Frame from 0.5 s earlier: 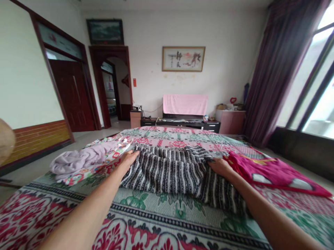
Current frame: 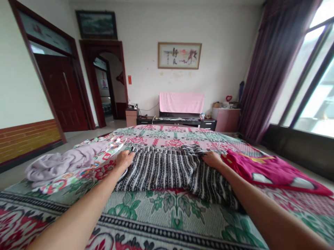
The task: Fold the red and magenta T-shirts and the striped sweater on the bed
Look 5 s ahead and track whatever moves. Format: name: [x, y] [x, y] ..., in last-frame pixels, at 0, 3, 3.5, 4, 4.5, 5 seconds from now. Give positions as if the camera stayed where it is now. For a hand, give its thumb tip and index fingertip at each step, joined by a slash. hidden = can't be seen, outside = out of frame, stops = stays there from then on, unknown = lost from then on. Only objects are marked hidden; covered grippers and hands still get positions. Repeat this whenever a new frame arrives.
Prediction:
black and white striped sweater: [167, 170] [183, 198] [170, 119] [171, 135] [167, 151] [165, 151]
left hand: [133, 154]/[130, 159] [85, 135]/[92, 132] [108, 77]/[109, 84] [129, 136]/[129, 136] [123, 156]/[122, 160] [111, 154]/[111, 156]
right hand: [203, 156]/[203, 159] [301, 161]/[274, 170] [243, 72]/[233, 84] [222, 136]/[219, 138] [214, 181]/[209, 164] [213, 186]/[204, 171]

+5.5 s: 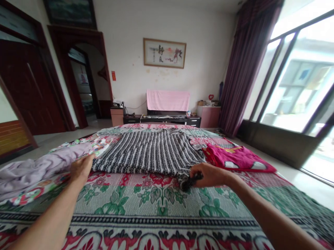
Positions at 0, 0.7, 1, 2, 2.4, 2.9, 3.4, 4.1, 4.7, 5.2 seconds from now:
right hand: [196, 184]/[192, 180] [186, 191]/[174, 183] [183, 181]/[177, 183] [183, 182]/[173, 177] [184, 182]/[174, 178] [182, 181]/[174, 174] [191, 164]/[188, 161] [193, 166]/[192, 162] stops

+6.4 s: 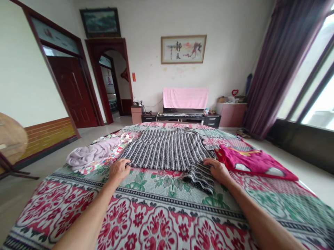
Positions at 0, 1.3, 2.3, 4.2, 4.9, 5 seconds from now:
left hand: [128, 165]/[131, 162] [125, 159]/[130, 156] [119, 161]/[122, 161] [129, 149]/[126, 147] [121, 153]/[123, 150] [122, 153]/[124, 151]
right hand: [213, 169]/[204, 165] [211, 166]/[205, 160] [210, 171]/[214, 179] [208, 148]/[206, 154] unknown

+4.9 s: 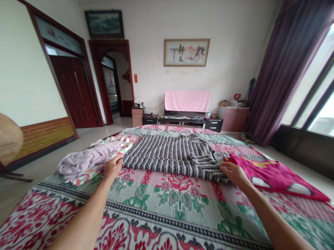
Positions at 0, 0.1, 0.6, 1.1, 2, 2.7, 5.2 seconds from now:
black and white striped sweater: [170, 155] [170, 155] [170, 154] [170, 154] [171, 154] [169, 155] [168, 164]
left hand: [120, 159]/[122, 156] [121, 159]/[123, 156] [123, 160]/[127, 156] [124, 161]/[127, 155] [129, 168]/[136, 164] [125, 164]/[131, 164] unknown

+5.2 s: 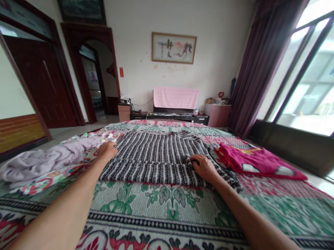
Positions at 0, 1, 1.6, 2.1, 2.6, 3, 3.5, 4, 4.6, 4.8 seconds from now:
right hand: [195, 163]/[189, 160] [195, 163]/[189, 160] [202, 158]/[198, 153] [182, 165]/[178, 165] [182, 164]/[179, 164] stops

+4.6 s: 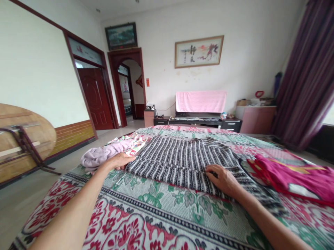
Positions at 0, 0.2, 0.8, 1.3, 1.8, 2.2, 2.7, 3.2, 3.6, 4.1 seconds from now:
left hand: [136, 159]/[129, 166] [137, 158]/[132, 163] [136, 159]/[129, 166] [137, 155]/[137, 154] [137, 156]/[135, 159] [139, 156]/[140, 153] [143, 160]/[146, 160] [143, 159]/[144, 160] [142, 155]/[143, 155] [134, 150]/[134, 150]
right hand: [208, 172]/[206, 174] [208, 172]/[206, 174] [208, 172]/[206, 174] [208, 173]/[206, 174] [207, 173]/[205, 174] [226, 162]/[222, 161] [223, 171]/[216, 164] [222, 172]/[221, 172] [224, 163]/[221, 162] [222, 161]/[217, 158]

